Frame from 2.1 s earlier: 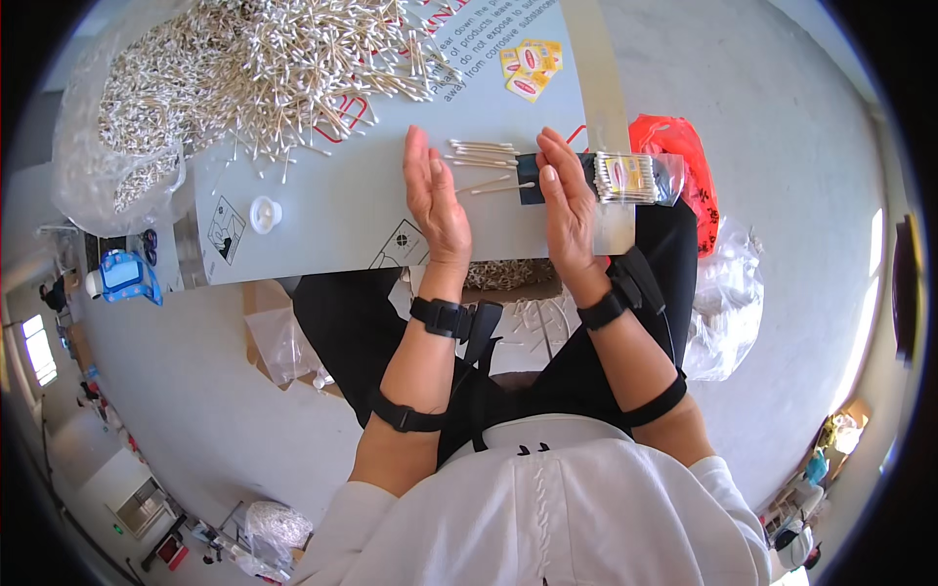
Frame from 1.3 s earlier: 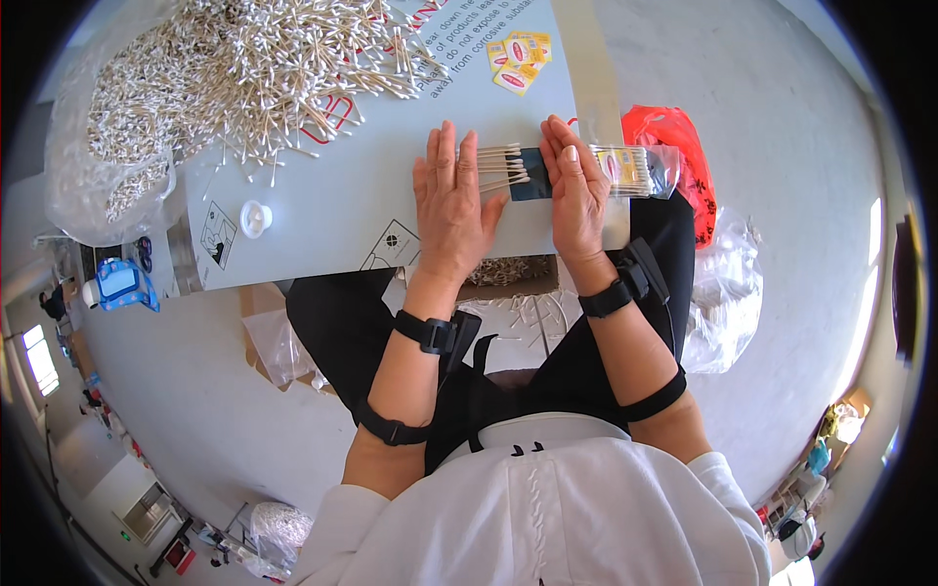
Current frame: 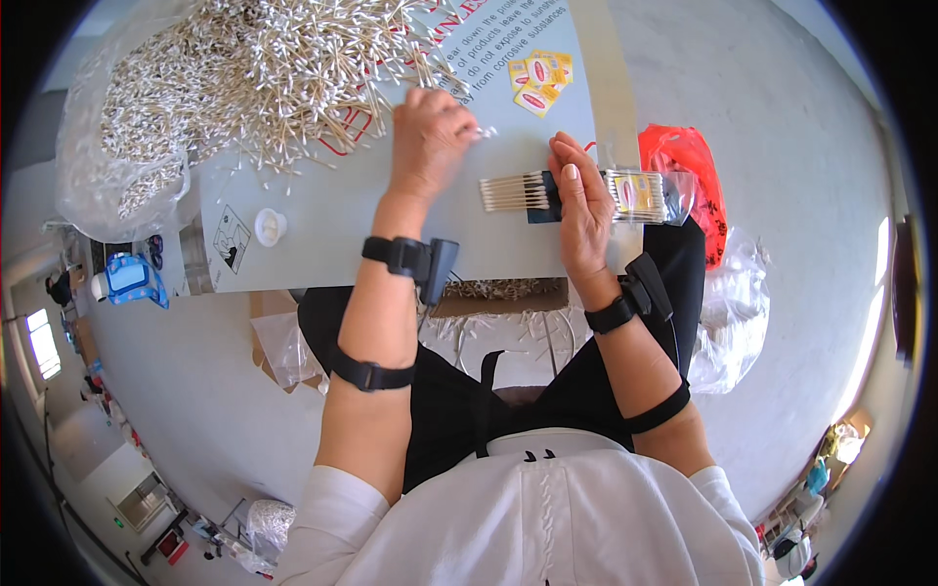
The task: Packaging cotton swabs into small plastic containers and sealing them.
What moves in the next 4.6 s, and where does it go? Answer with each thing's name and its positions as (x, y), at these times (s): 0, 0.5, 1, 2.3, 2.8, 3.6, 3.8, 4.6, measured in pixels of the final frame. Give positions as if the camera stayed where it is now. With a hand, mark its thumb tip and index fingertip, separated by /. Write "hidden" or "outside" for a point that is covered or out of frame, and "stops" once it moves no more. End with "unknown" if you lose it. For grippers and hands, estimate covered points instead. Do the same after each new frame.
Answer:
small bunch of cotton swabs: (481, 133) (487, 119) (476, 122) (482, 124) (478, 124) (472, 128) (472, 128) (501, 145)
left hand: (469, 134)/(467, 125) (483, 122)/(479, 118) (466, 150)/(462, 148) (472, 150)/(464, 149) (455, 133)/(448, 135) (479, 176)/(480, 172) (411, 154)/(409, 139) (473, 158)/(471, 150)

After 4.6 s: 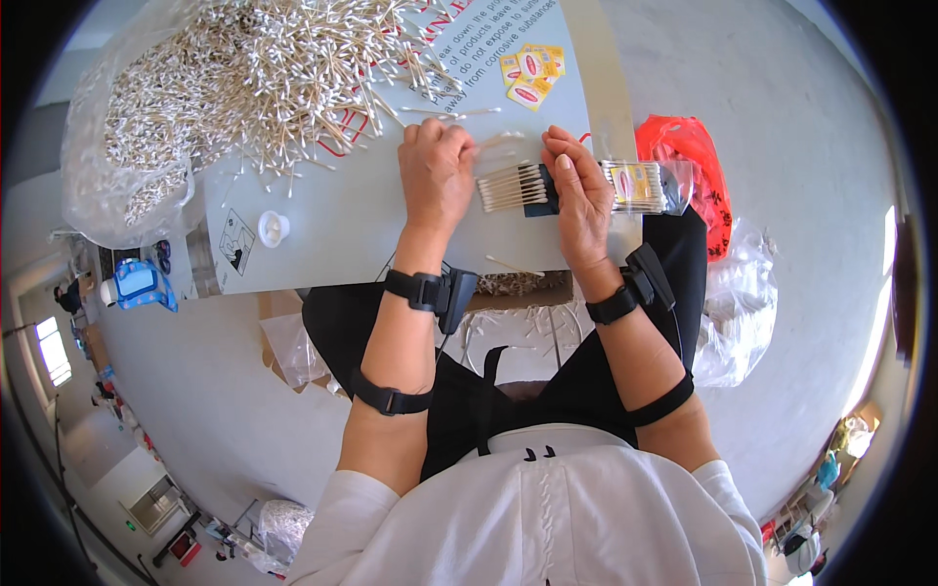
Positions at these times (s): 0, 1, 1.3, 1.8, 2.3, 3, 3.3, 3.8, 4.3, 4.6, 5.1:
row of cotton swabs: (511, 188) (519, 177) (520, 175) (523, 177) (529, 187) stops
left hand: (471, 155)/(469, 146) (461, 152)/(453, 116) (512, 214)/(505, 187) (521, 205)/(502, 145) (486, 152)/(464, 118) (547, 221)/(518, 154) unknown
right hand: (562, 155)/(549, 141) (564, 142)/(547, 118) (596, 149)/(573, 128) (588, 134)/(566, 115) (577, 145)/(553, 124) (581, 172)/(574, 158) (565, 203)/(564, 197) (563, 205)/(562, 204) (563, 195)/(561, 189) (564, 201)/(559, 195) (561, 190)/(554, 177)

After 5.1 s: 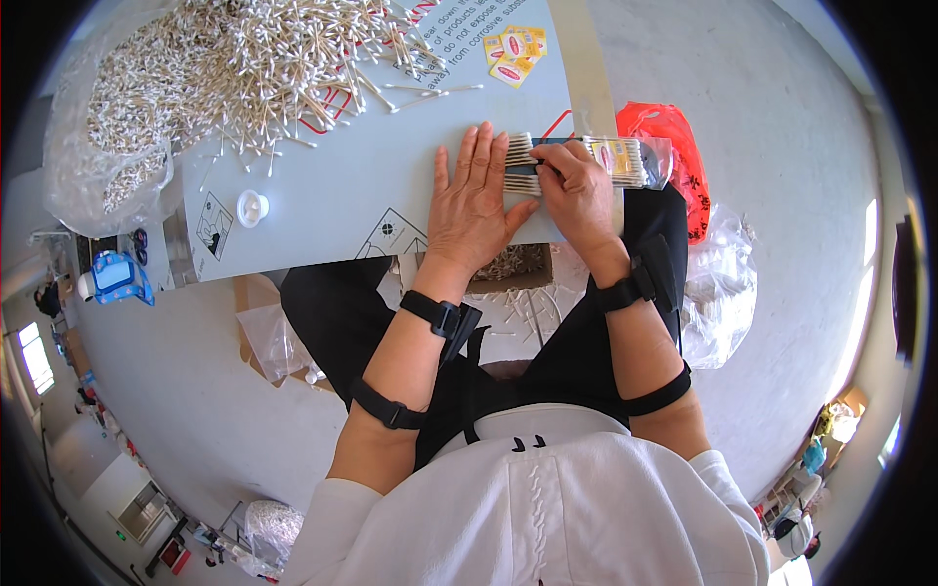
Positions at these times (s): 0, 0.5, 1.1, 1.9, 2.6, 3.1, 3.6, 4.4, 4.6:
row of cotton swabs: (517, 164) (518, 166) (518, 169) hidden hidden (577, 160) (565, 161) stops
clear swab packet with yellow label: (624, 161) (624, 161) (624, 161) (607, 160) stops
right hand: (543, 167)/(535, 154) (541, 161)/(536, 146) (542, 191)/(534, 134) (617, 154)/(628, 116) (603, 157)/(605, 120) (602, 157)/(602, 121) (625, 138)/(623, 117) (620, 139)/(612, 131) (622, 140)/(611, 132)

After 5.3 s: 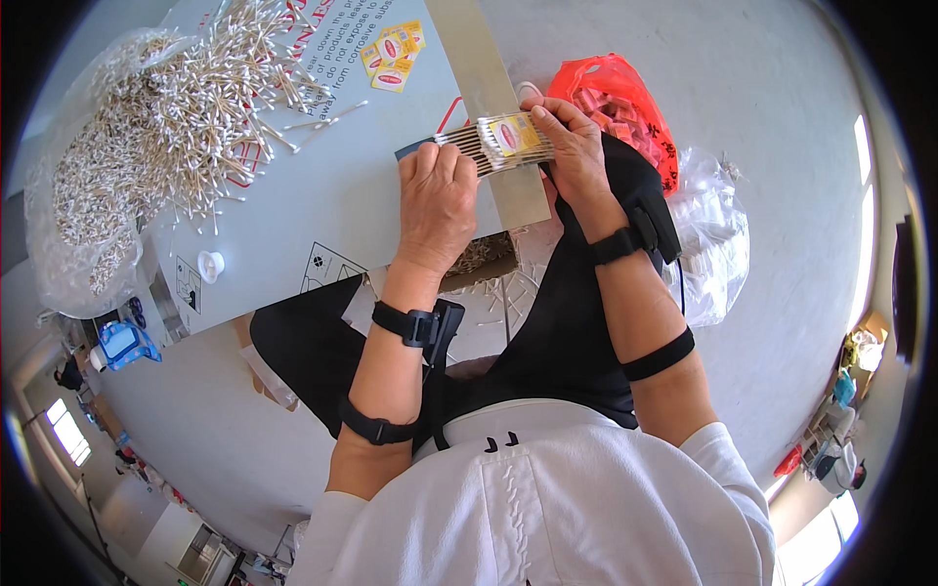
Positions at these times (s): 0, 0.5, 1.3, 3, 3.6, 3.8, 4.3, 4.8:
single cotton swab: hidden hidden hidden (385, 170) (378, 188) stops
left hand: (471, 179)/(468, 176) (479, 177)/(472, 173) (427, 137)/(410, 103) (377, 165)/(366, 158) (327, 105)/(325, 98) (311, 100)/(309, 103) (317, 195)/(313, 201) (293, 145)/(290, 156)

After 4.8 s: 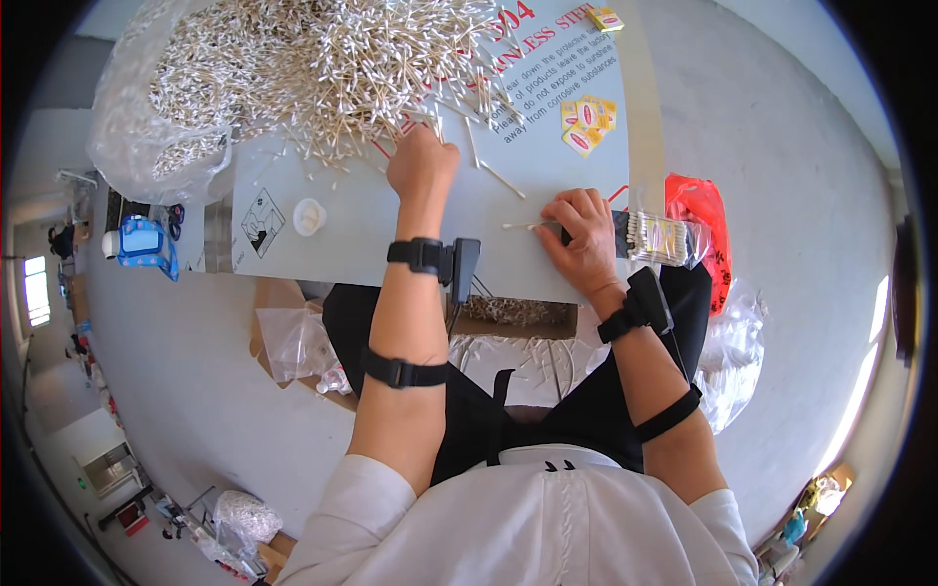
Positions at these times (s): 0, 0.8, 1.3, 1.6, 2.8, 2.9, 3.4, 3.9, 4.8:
loose bunch of cotton swabs: hidden (518, 192) (518, 194) (521, 195) (546, 203) (532, 215) (532, 215) (542, 216) (551, 220)
left hand: (443, 146)/(431, 153) (487, 146)/(495, 137) (462, 180)/(462, 171) (486, 152)/(483, 150) (524, 188)/(525, 183) (518, 166)/(519, 161) (521, 235)/(504, 212) (517, 223)/(520, 221) (532, 233)/(535, 226)
right hand: (543, 231)/(549, 218) (536, 230)/(544, 213) (545, 217)/(560, 193) (551, 205)/(556, 188) (567, 216)/(568, 210) (577, 215)/(579, 210) (574, 221)/(579, 219) (568, 208)/(574, 207) (581, 218)/(582, 214)

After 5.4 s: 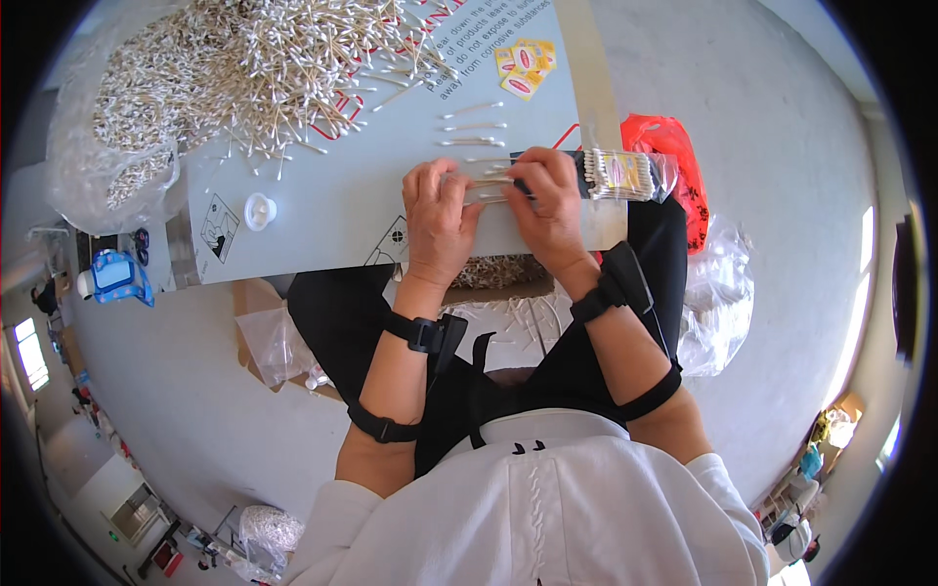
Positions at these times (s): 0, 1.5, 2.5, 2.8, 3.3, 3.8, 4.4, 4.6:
left hand: (473, 205)/(467, 182) (444, 122)/(449, 119) (429, 128)/(427, 127) (478, 261)/(476, 260) (472, 257)/(467, 254) (389, 114)/(383, 112) (470, 159)/(472, 157) (468, 165)/(453, 133)
right hand: (514, 190)/(513, 175) (533, 147)/(533, 133) (486, 132)/(488, 132) (492, 131)/(493, 131) (491, 123)/(493, 122) (511, 263)/(516, 257) (547, 164)/(544, 142) (540, 160)/(536, 132)

